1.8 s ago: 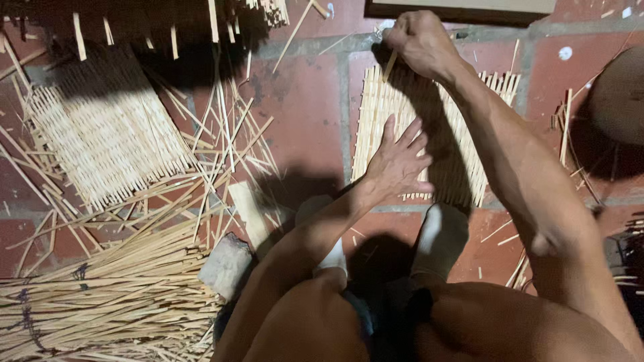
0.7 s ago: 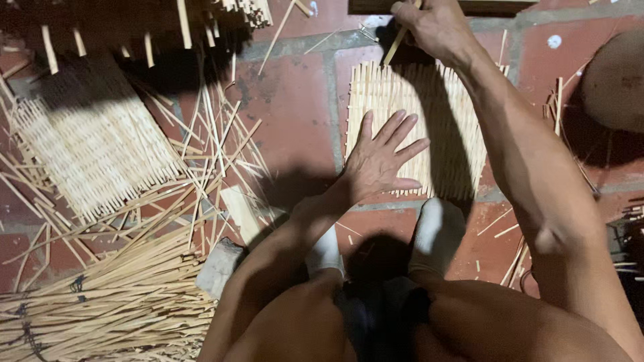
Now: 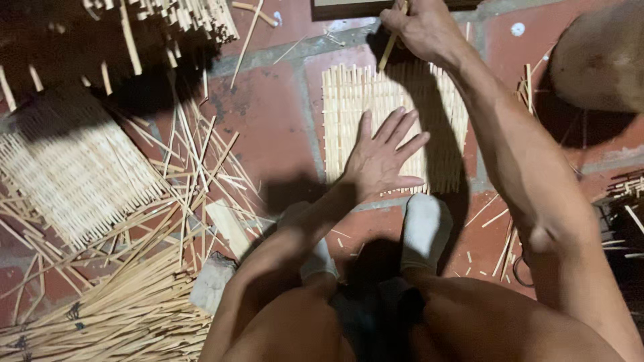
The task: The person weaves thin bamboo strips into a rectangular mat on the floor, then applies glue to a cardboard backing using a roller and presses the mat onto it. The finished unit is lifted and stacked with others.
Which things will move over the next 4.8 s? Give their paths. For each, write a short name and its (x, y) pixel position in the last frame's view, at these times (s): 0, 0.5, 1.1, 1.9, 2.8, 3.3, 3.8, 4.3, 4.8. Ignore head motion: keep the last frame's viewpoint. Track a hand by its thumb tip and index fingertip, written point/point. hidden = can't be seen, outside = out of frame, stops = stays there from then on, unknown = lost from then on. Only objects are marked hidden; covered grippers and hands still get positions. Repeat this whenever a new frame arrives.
short flat bamboo stick: (390, 44) (383, 62) (411, 41) (429, 60) (463, 51) (438, 68) (483, 186) (440, 200) (438, 207)
left hand: (416, 184)/(417, 134) (417, 180)/(416, 136) (429, 185)/(432, 140) (438, 187)/(449, 136) (439, 184)/(456, 133) (440, 185)/(455, 135) (438, 155)/(458, 130) (443, 155)/(460, 128) (439, 150)/(456, 121)
right hand: (370, 5)/(383, 14) (363, 16)/(380, 30) (390, 9)/(398, 19) (419, 21)/(429, 36) (450, 5)/(458, 21) (427, 24)/(438, 30) (485, 200)/(487, 201) (439, 210)/(442, 211) (439, 224)/(441, 222)

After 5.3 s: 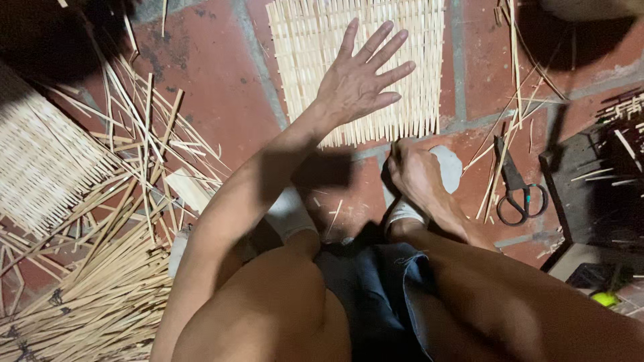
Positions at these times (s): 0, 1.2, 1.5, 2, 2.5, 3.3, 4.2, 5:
short flat bamboo stick: (393, 150) (347, 152) (344, 149) (334, 153) (332, 153) (381, 150) hidden hidden
left hand: (400, 100)/(416, 64) (367, 91)/(375, 42) (366, 95)/(375, 46) (366, 96)/(375, 43) (364, 95)/(374, 44) (356, 102)/(364, 57) (318, 107)/(283, 64) (278, 93)/(261, 63)
right hand: (394, 160)/(398, 155) (358, 167)/(362, 162) (350, 164)/(357, 158) (349, 168)/(353, 165) (339, 169)/(346, 164) (379, 165)/(383, 161) (440, 78)/(450, 68) (478, 89)/(487, 67)

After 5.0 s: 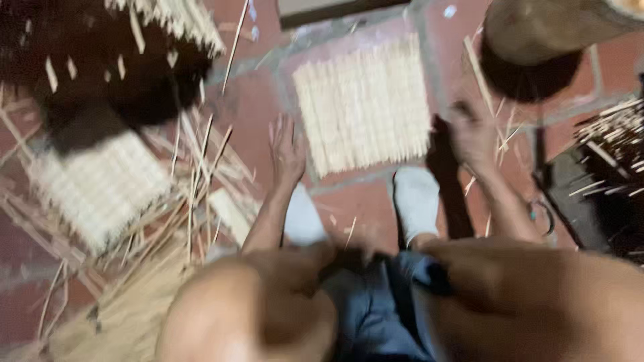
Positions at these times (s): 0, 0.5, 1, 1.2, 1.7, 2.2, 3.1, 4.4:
left hand: (301, 136)/(289, 114) (311, 182)/(305, 165) (309, 181)/(305, 179) (306, 182)/(301, 176) (302, 182)/(296, 178) (304, 181)/(297, 178) (303, 180)/(299, 176) (313, 189)/(307, 172)

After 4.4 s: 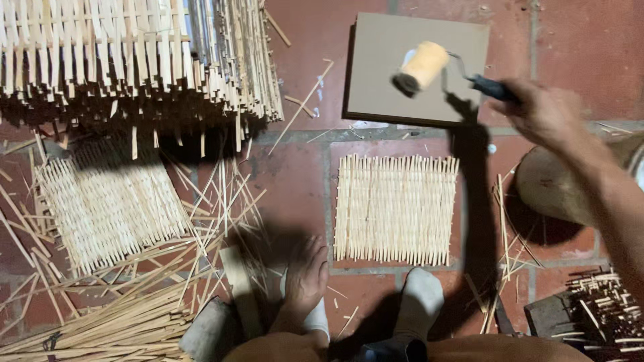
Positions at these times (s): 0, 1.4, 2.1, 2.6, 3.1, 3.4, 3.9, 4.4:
orange roller with black handle: (422, 67) (436, 35) (381, 22) (440, 78) (449, 95) (438, 95) (438, 99) (475, 31)
left hand: (324, 262)/(323, 244) (395, 226)/(398, 196) (395, 225)/(397, 196) stops
right hand: (498, 105)/(504, 83) (495, 18)/(501, 1) (440, 4)/outside (501, 74)/(512, 54) (510, 90)/(516, 72) (500, 97)/(508, 75) (494, 103)/(505, 84) (470, 82)/(483, 101)

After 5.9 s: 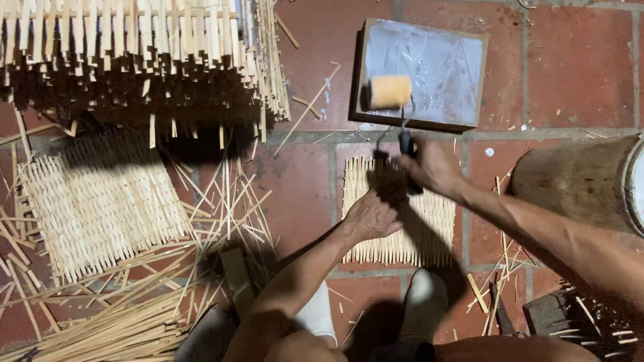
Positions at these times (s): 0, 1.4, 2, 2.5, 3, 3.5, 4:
orange roller with black handle: (388, 93) (459, 113) (409, 99) (451, 106) (445, 91) (346, 61) (504, 96)
left hand: (397, 227)/(382, 217) (397, 224)/(399, 197) stops
right hand: (390, 148)/(400, 139) (521, 112)/(521, 96) (466, 103)/(466, 88) (514, 109)/(516, 92) (505, 94)/(513, 75) (397, 58)/(405, 38) (555, 94)/(574, 80)

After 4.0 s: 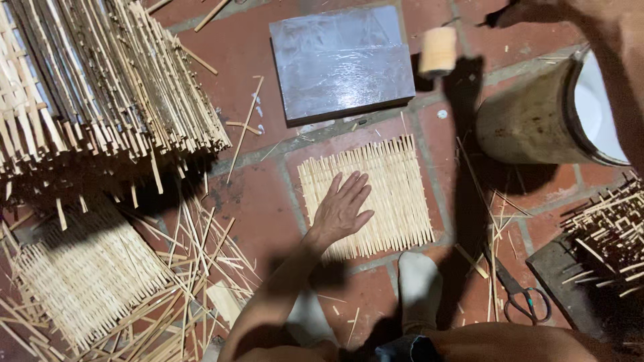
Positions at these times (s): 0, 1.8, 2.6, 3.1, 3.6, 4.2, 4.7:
orange roller with black handle: (438, 51) (373, 18) (358, 7) (492, 36) (637, 68) (610, 136) (610, 136)
left hand: (371, 213)/(367, 185) (374, 216)/(369, 189) (372, 217)/(367, 191) (369, 214)/(367, 188) (352, 207)/(347, 183) (267, 157)/(263, 145) (273, 51)/(278, 79)
right hand: (485, 34)/(504, 11) outside outside (542, 44)/(541, 22) (615, 190)/(626, 178) (518, 165)/(514, 154) (410, 48)/(393, 50)

